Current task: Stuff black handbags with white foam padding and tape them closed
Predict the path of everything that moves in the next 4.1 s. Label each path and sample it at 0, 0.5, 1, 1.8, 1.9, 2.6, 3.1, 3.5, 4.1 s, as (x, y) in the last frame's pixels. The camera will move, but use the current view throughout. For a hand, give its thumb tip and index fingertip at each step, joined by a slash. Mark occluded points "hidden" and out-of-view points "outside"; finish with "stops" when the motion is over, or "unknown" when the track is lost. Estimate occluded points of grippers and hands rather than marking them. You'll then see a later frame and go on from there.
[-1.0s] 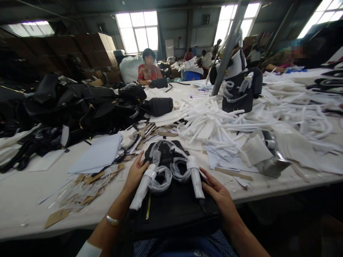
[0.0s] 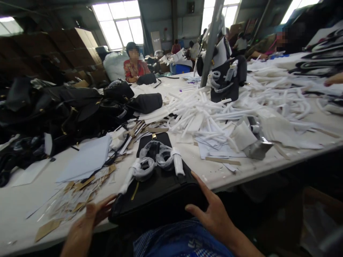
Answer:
black handbag with white-wrapped straps: (156, 183) (171, 184) (172, 176) (168, 168) (168, 168) (165, 170) (165, 168) (164, 170) (161, 173)
left hand: (103, 200)/(116, 192) (189, 163)/(199, 166) (181, 164)/(194, 171) (179, 167)/(184, 168) (179, 168)/(187, 169) (182, 169)/(185, 171) (184, 164)/(182, 169) (182, 167)/(182, 170) (177, 160)/(174, 157)
right hand: (189, 202)/(194, 173) (193, 207)/(199, 177) (194, 210)/(197, 177) (195, 197)/(187, 180) (194, 197)/(186, 180) (193, 197)/(187, 180) (200, 192)/(194, 182) (187, 177)/(180, 177) (175, 161)/(177, 162)

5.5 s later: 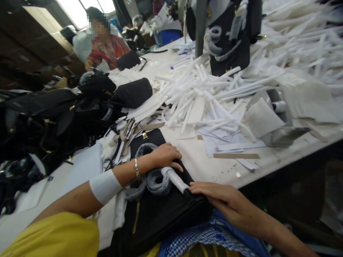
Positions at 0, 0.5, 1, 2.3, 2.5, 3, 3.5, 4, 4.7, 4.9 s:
black handbag with white-wrapped straps: (160, 194) (160, 193) (115, 236) (133, 203) (136, 198) (147, 192) (162, 186) (159, 194) (161, 194) (156, 197)
left hand: (183, 172)/(175, 162) (104, 183)/(119, 175) outside/(101, 243) outside/(101, 244) (90, 251)/(109, 216) (113, 185)/(127, 183) (134, 184)/(131, 185) (124, 190)/(126, 182) (111, 250)/(124, 212) (100, 245)/(130, 228)
right hand: (209, 200)/(191, 193) (201, 206)/(193, 187) (130, 189)/(125, 190) (128, 176)/(130, 184) (130, 177)/(133, 177) (124, 177)/(123, 180) (186, 165)/(181, 153) (206, 202)/(189, 184) (200, 205)/(195, 184) (209, 204)/(196, 189)

